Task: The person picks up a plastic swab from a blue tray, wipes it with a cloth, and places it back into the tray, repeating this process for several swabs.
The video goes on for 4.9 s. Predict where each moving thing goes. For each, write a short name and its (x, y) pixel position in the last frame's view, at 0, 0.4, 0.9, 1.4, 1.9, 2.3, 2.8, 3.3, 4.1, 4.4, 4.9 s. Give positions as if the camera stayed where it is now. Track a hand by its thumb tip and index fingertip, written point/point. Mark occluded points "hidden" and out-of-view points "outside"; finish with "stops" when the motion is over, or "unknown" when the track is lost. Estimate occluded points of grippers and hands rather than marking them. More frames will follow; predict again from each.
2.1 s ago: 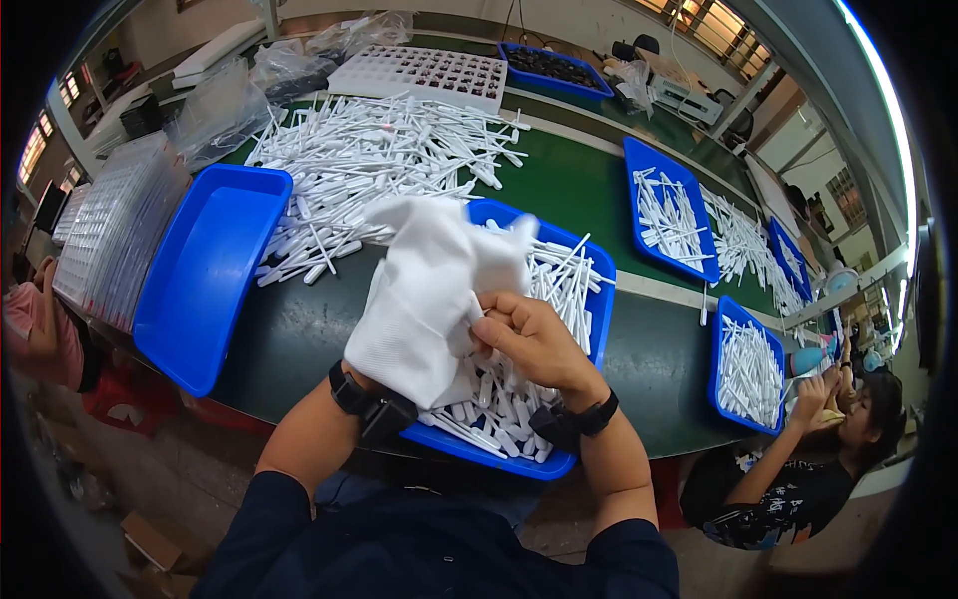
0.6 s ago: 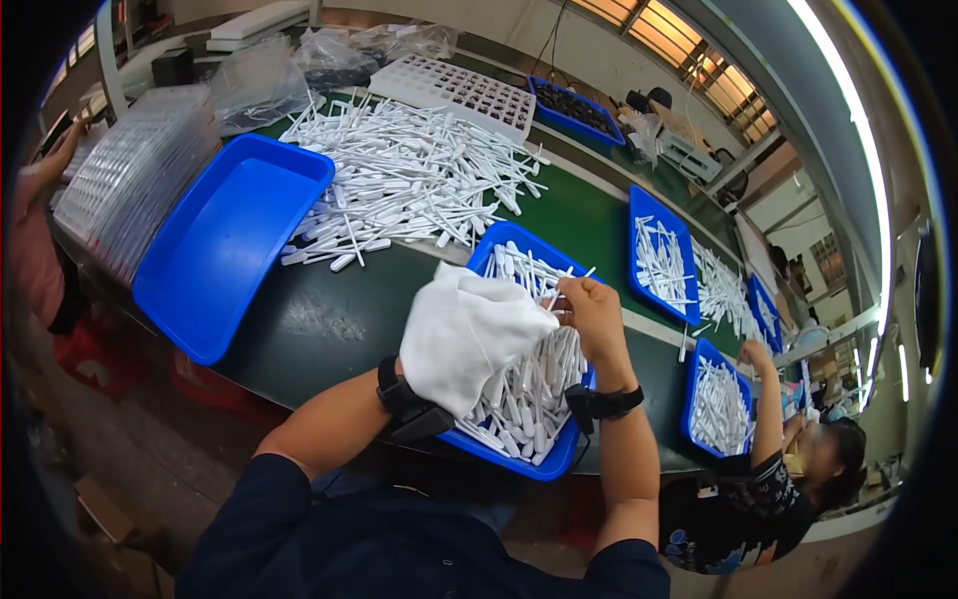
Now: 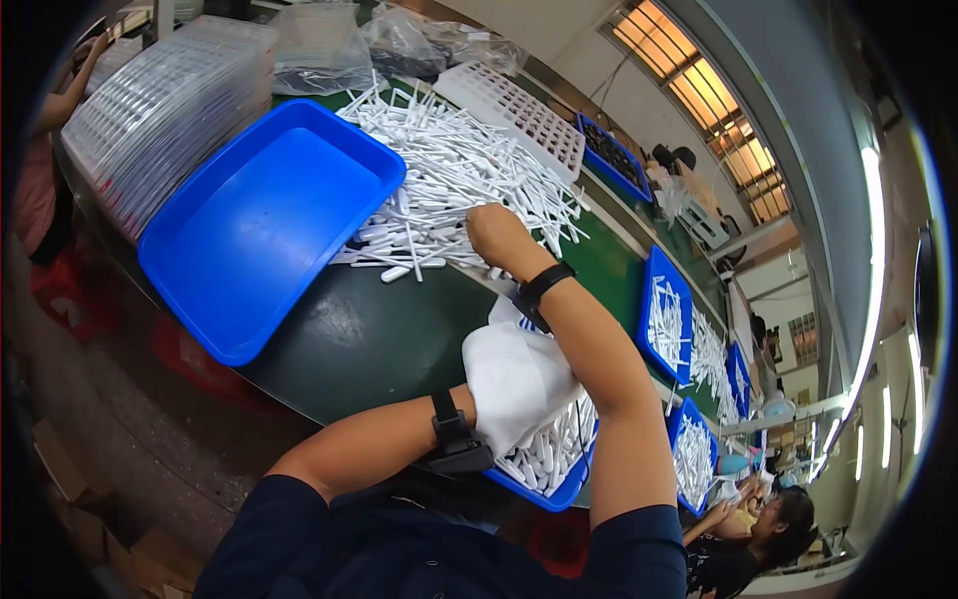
white cloth: (516, 382) (516, 379) (509, 336) (511, 341) (495, 324) (503, 339) (510, 337) (520, 332) (508, 340) (512, 347) (508, 334)
white plastic swab: hidden hidden hidden (526, 330) (510, 343) (528, 346) (514, 341) (534, 361) (544, 343) (567, 354) (570, 373)
left hand: (570, 377)/(562, 381) (568, 384)/(569, 371) (551, 348)/(555, 317) (549, 294)/(558, 297) (522, 270)/(532, 271) (534, 282)/(543, 292) (562, 331)/(545, 295) (544, 348)/(553, 314) (555, 305)/(557, 289) (573, 317)/(560, 308) (556, 327)/(560, 304)
right hand: (465, 230)/(472, 232) (489, 227)/(496, 227) (573, 351)/(572, 337) (534, 343)/(533, 339) (514, 367)/(505, 373) (525, 364)/(515, 371) (516, 372)/(506, 375) (520, 368)/(507, 353) (544, 384)/(554, 370) (568, 383)/(585, 368) (576, 396)/(588, 391)

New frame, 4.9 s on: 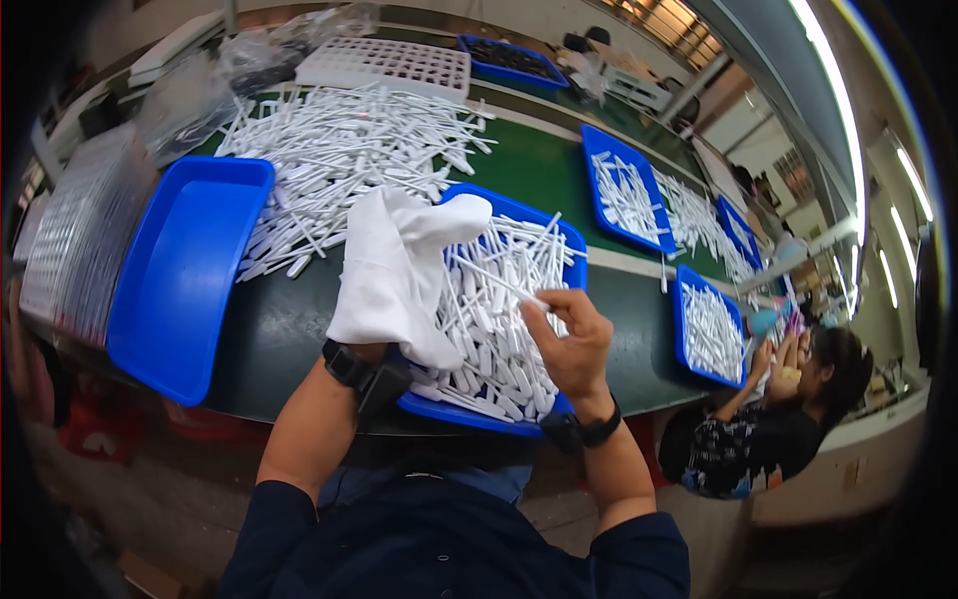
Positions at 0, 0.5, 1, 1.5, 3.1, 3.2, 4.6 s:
white cloth: (395, 273) (411, 286) (405, 281) (406, 280) (416, 286) (416, 286) (427, 303)
white plastic swab: hidden hidden hidden hidden (451, 195) (442, 196) (535, 246)
left hand: (434, 244)/(448, 219) (484, 284)/(489, 264) (495, 274)/(498, 290) (461, 206)/(464, 229) (457, 251)/(481, 238) (463, 248)/(488, 235) (467, 337)/(489, 281)
right hand: (523, 309)/(535, 299) (467, 195)/(471, 191) (405, 161)/(406, 153) (458, 263)/(462, 269) (451, 281)/(447, 272) (450, 284)/(446, 275) (549, 230)/(524, 235)

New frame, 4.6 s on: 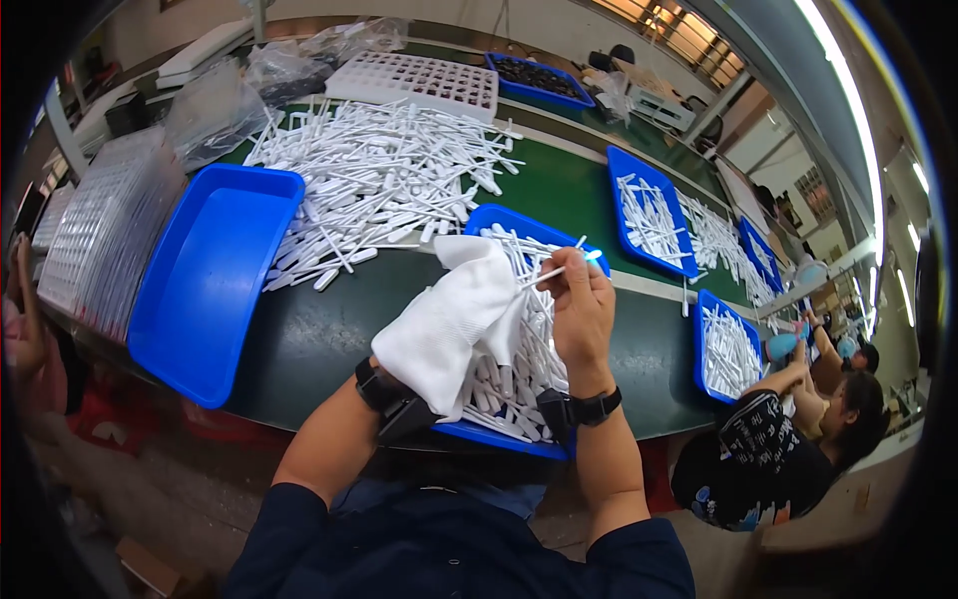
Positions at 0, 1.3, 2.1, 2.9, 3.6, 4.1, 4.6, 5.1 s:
white cloth: (454, 322) (433, 308) (443, 309) (458, 302) (467, 278) (534, 310) (534, 322) (513, 294)
white plastic swab: hidden hidden (567, 220) (532, 245) hidden hidden hidden hidden
left hand: (491, 357)/(515, 303) (478, 286)/(472, 237) (475, 237)/(479, 256) (469, 235)/(504, 263) (504, 302)/(503, 276) (534, 343)/(589, 292) (556, 361)/(595, 292) (525, 352)/(555, 287)
right hand: (575, 254)/(551, 259) (490, 186)/(495, 184) (570, 245)/(558, 251) (547, 285)/(530, 292) (519, 316)/(501, 322) (559, 254)/(539, 248) (547, 271)/(537, 256) (569, 262)/(554, 239)

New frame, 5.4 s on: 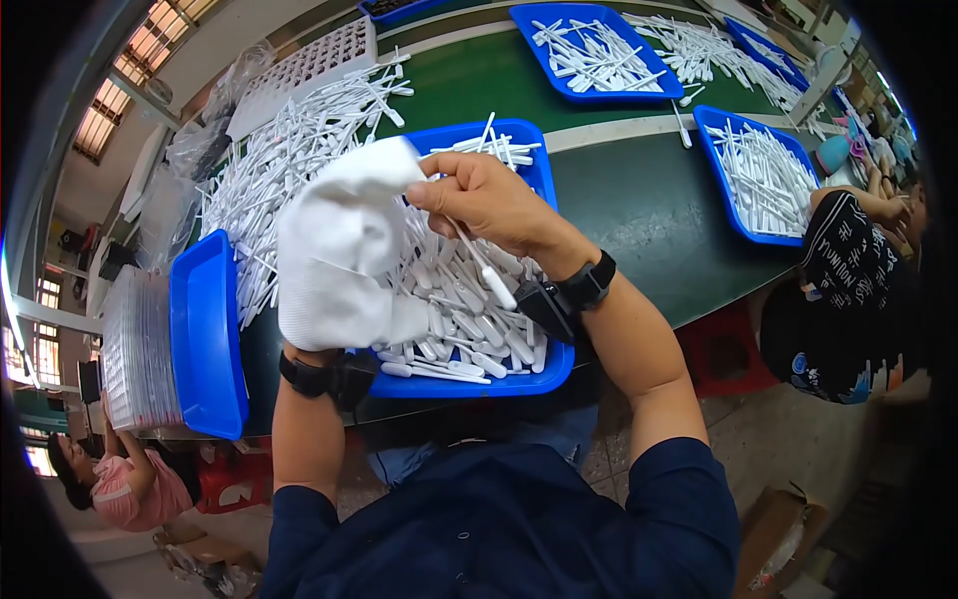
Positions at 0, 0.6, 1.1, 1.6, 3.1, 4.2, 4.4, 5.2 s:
white cloth: (344, 247) (329, 272) (329, 274) (330, 277) (342, 294) (334, 298) stops
white plastic swab: hidden hidden hidden hidden (368, 198) (398, 185) stops
left hand: (429, 287)/(415, 191) (353, 257)/(335, 196) (319, 221)/(340, 215) (311, 220)/(328, 204) (392, 305)/(384, 259) (396, 314)/(376, 237) (386, 307)/(362, 233) (355, 248)/(365, 230)
right hand: (415, 192)/(405, 188) (435, 166)/(443, 163) (416, 111)/(425, 103) (362, 257)/(365, 240) (375, 211)/(378, 202) (396, 174)/(400, 188) (371, 201)/(376, 212) (387, 195)/(384, 209)

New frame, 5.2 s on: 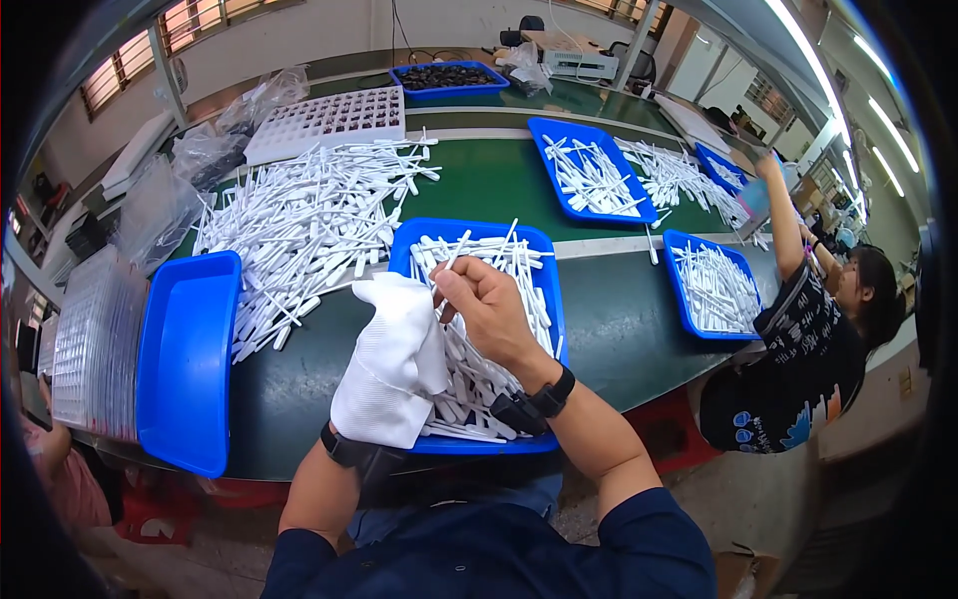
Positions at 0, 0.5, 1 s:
white cloth: (392, 359) (402, 369) (306, 381)
white plastic swab: (449, 267) (429, 272) hidden
left hand: (419, 313)/(435, 299) (432, 360)/(440, 334) (369, 382)/(350, 342)
right hand: (444, 273)/(432, 283) (447, 270)/(437, 287) (525, 279)/(530, 264)

